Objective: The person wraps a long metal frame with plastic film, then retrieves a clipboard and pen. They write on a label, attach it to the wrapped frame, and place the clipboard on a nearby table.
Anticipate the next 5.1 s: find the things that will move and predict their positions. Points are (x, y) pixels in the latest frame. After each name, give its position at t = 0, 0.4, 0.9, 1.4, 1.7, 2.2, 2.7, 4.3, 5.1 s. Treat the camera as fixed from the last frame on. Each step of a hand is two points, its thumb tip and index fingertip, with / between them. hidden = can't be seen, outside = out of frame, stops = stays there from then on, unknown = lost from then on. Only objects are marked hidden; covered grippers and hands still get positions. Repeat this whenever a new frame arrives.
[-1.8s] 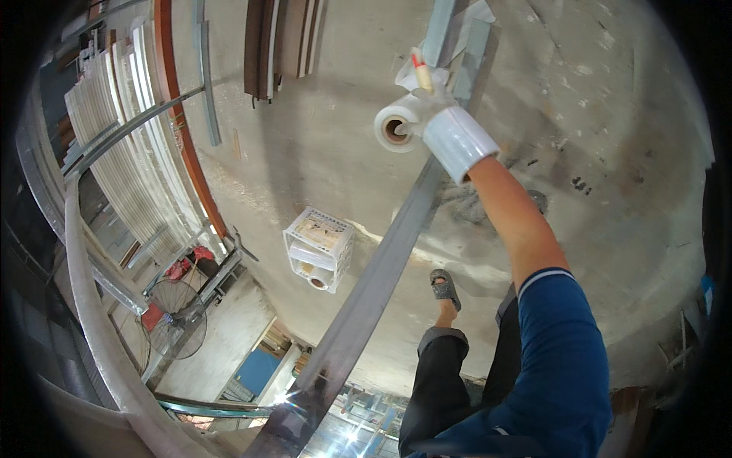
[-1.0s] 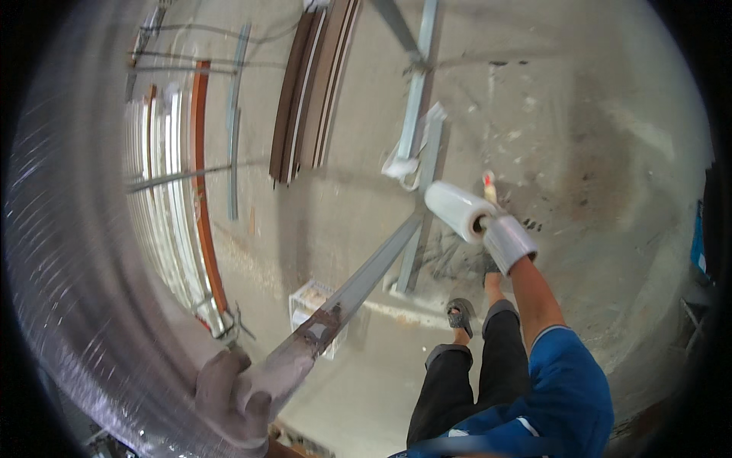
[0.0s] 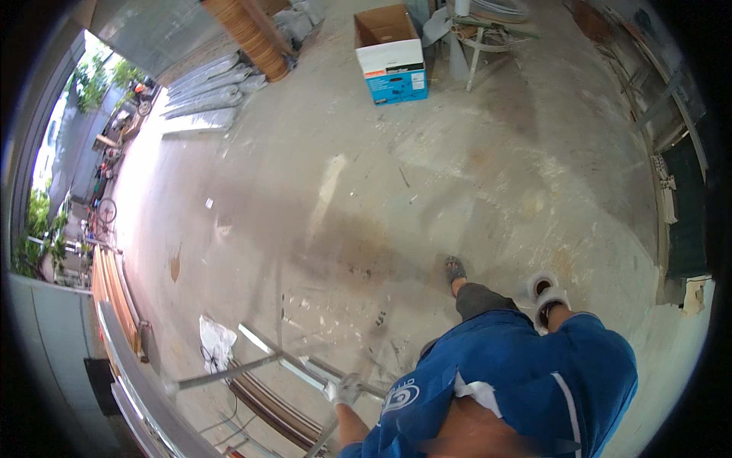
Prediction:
long stretch film roll: (539, 286) (516, 229) (461, 120) (449, 58) (447, 47) (442, 40) (424, 6) (312, 4) (301, 25)
short wide stretch film roll: (552, 307) (537, 253) (483, 143) (464, 73) (459, 57) (452, 46) (440, 13) (321, 1) (308, 21)
left hand: (354, 379)/(357, 375) (346, 291)/(349, 294) (295, 162)/(297, 168) (333, 112)/(333, 118) (336, 102)/(337, 110) (339, 68)/(339, 76) (328, 75)/(330, 81) outside outside
right hand: (540, 299)/(544, 294) (527, 240)/(531, 241) (473, 126)/(479, 134) (456, 61)/(459, 68) (453, 47)/(456, 54) (446, 40)/(449, 46) (433, 9)/(436, 13) (316, 2)/(317, 4) (303, 23)/(305, 25)

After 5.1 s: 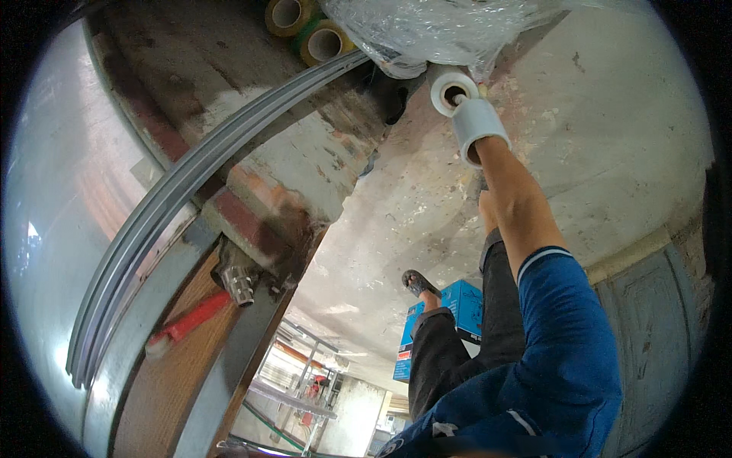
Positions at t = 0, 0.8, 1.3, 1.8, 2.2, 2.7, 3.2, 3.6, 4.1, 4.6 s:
short wide stretch film roll: (480, 131) (497, 126) (612, 203) hidden hidden (549, 195) (523, 138) (465, 93) (464, 106) (464, 106)
cream roller handle with red ends: (483, 90) (540, 83) (607, 83) hidden hidden hidden hidden hidden hidden hidden
left hand: (180, 445)/(172, 445) (195, 439)/(185, 444) (210, 427)/(203, 427) (257, 384)/(249, 365) (521, 352)/(418, 217) (359, 198)/(448, 77) (476, 274)/(462, 256) (463, 326)/(463, 321) (503, 334)/(502, 321) (476, 340)/(483, 331)
right hand: (465, 103)/(466, 104) (475, 106)/(479, 100) (604, 112)/(603, 88) unknown

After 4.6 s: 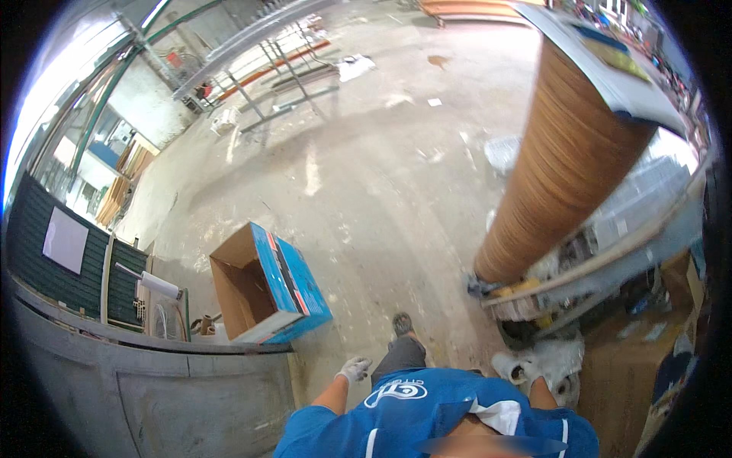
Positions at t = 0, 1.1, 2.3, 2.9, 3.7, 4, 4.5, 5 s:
blue utility knife: (595, 35) (595, 35) outside (525, 24) (620, 353) (631, 359) hidden hidden
gold smartphone: (612, 57) (612, 57) (631, 60) (613, 2) outside (601, 456) hidden hidden
left hand: (372, 360)/(369, 363) (390, 126)/(389, 135) outside (494, 32)/(529, 23) (604, 355)/(613, 348) (619, 363)/(627, 353) unknown
right hand: (519, 361)/(519, 360) outside (606, 40)/(634, 39) unknown

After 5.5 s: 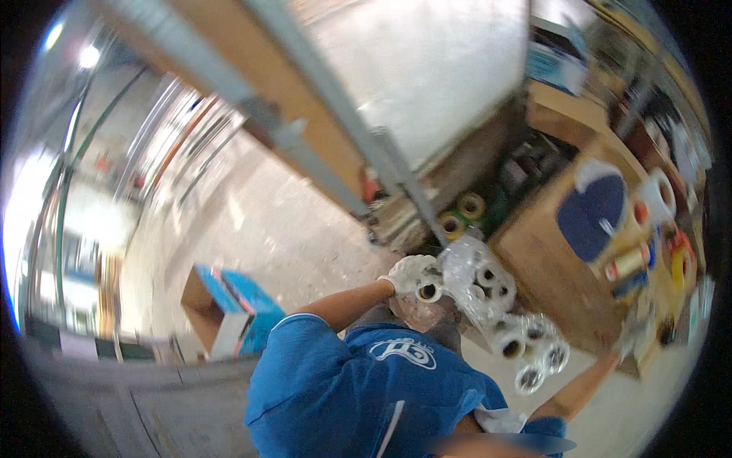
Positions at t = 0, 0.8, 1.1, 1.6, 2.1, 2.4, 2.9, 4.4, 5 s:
blue clipboard with papers: hidden (226, 62) (227, 65) (177, 149) (181, 194) (187, 192) (190, 192) (172, 170) (168, 98)
white printed label: hidden hidden hidden (160, 161) (175, 210) (180, 209) (185, 211) (168, 184) (158, 111)
left hand: (433, 279)/(435, 264) (263, 282)/(263, 279) (237, 248)/(242, 246) (140, 194)/(161, 176) (164, 209)/(169, 207) (168, 206)/(173, 204) (181, 210)/(185, 210) (162, 186)/(162, 181) (141, 129)/(139, 126)
right hand: (640, 302)/(654, 301) (221, 82)/(229, 89) (216, 89)/(226, 80) (215, 136)/(220, 128) (201, 162)/(205, 160) (207, 157)/(214, 155) (206, 160)/(211, 160) (195, 139)/(197, 134) (174, 73)/(177, 68)

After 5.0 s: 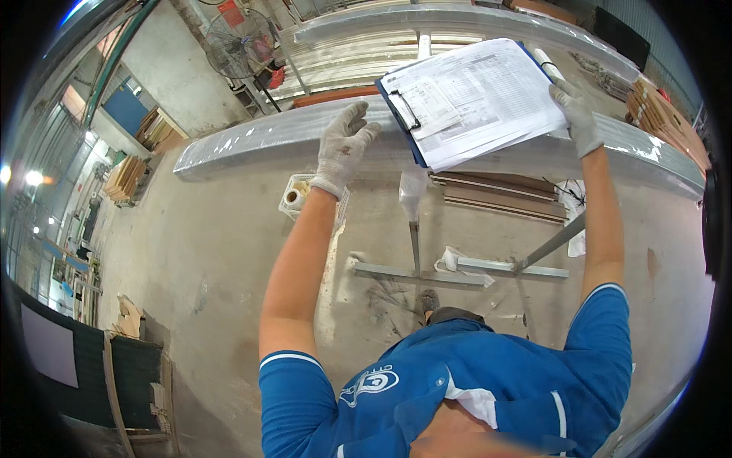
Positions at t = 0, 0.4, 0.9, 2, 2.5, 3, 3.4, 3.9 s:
blue clipboard with papers: (471, 103) (466, 235) (460, 205) (464, 209) (459, 203) stops
white printed label: (426, 109) (437, 247) (430, 214) (438, 203) (443, 191) (424, 202) (404, 188) (398, 191)
left hand: (376, 128)/(362, 106) (405, 258)/(417, 237) (413, 220)/(424, 202) (409, 221)/(425, 210) (397, 184)/(404, 179) (389, 203)/(397, 203) (392, 203)/(399, 200) (408, 211)/(411, 208)
right hand: (550, 86)/(546, 77) (524, 223)/(527, 209) (441, 211)/(452, 201) (441, 195)/(448, 195) (452, 178)/(452, 180) (428, 188)/(430, 190) (416, 201)/(416, 194) (418, 210)/(416, 204)

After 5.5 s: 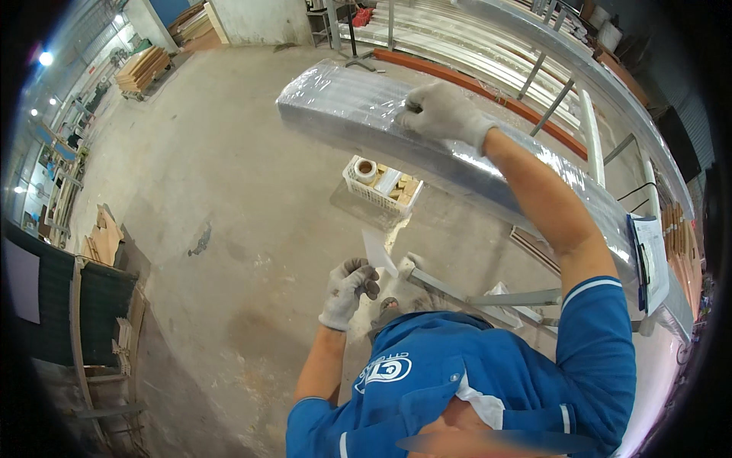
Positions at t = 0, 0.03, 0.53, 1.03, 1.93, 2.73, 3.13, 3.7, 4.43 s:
white printed label: (421, 119) (422, 122) (421, 110) (443, 102) stops
translucent label backing paper: (377, 251) (377, 253) (399, 251) (500, 276) hidden hidden hidden hidden hidden
left hand: (367, 267)/(370, 266) (366, 267)/(368, 266) (392, 258)/(394, 257) (497, 281)/(494, 281) (589, 296)/(586, 289) (642, 247)/(648, 235) (639, 247)/(647, 241) (649, 240)/(648, 229) (646, 241)/(645, 227)
right hand: (407, 108)/(417, 113) (401, 110)/(413, 114) (417, 159)/(421, 109) (573, 228)/(574, 194) (671, 246)/(674, 233) (663, 251)/(663, 238) (651, 253)/(652, 230) (647, 249)/(649, 235) (648, 248)/(650, 241)

